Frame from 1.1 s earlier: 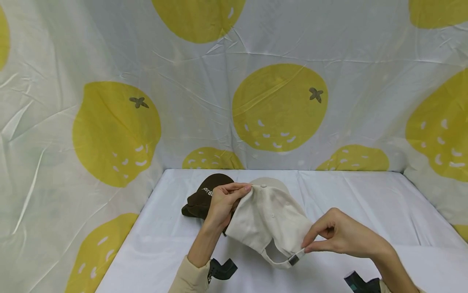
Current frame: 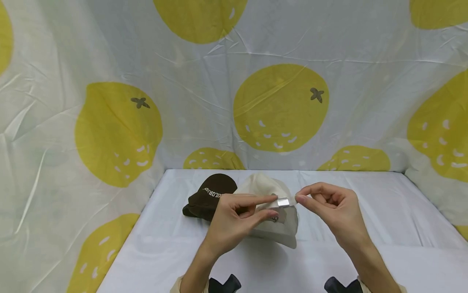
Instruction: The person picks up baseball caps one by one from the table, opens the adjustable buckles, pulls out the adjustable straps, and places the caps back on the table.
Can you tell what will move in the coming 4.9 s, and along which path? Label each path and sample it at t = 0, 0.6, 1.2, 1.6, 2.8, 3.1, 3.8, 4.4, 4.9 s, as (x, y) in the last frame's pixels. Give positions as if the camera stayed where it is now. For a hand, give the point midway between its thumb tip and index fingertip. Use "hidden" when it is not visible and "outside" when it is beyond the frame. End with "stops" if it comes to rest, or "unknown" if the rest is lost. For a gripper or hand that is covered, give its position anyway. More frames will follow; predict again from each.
cream baseball cap: (268, 211) (264, 210) (265, 209) (263, 208) (262, 208) (262, 208) (260, 207) stops
left hand: (272, 209) (278, 207) (269, 202) (264, 193) (265, 204) (259, 198) (255, 191) (229, 183) (245, 191)
right hand: (295, 200) (287, 201) (285, 195) (276, 199) (270, 210) (270, 209) (271, 209) (266, 211) (263, 211)

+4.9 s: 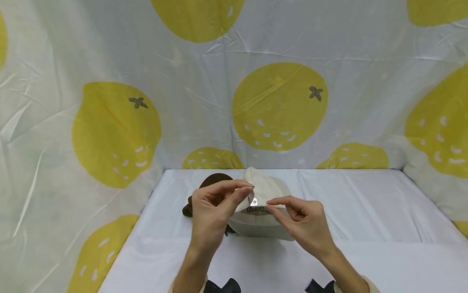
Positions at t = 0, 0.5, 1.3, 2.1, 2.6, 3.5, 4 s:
cream baseball cap: (258, 208) (262, 206) (262, 208) (271, 205) (271, 205) (268, 203) (266, 204)
left hand: (245, 190) (254, 198) (251, 189) (273, 191) (270, 190) (240, 177) (233, 177)
right hand: (264, 211) (257, 218) (266, 212) (283, 193) (284, 193) (296, 186) (295, 186)

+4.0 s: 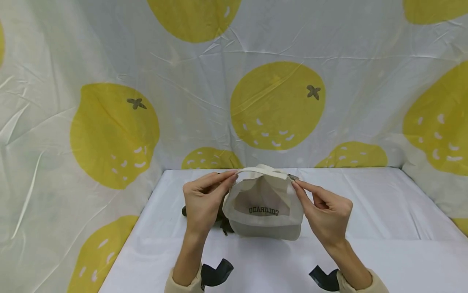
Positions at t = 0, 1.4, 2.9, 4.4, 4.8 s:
cream baseball cap: (263, 203) (272, 218) (279, 245) (281, 247) (292, 243)
left hand: (231, 177) (247, 230) (248, 233) (263, 213) (275, 207)
right hand: (292, 185) (284, 187) (279, 218) (285, 218) (299, 213)

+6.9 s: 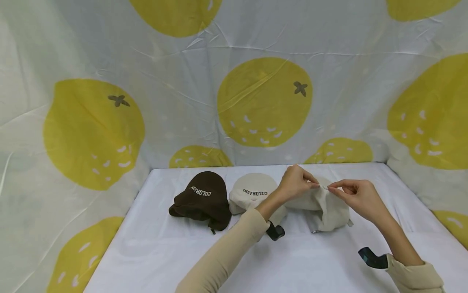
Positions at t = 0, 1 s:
left hand: (315, 185) (315, 200)
right hand: (324, 191) (328, 203)

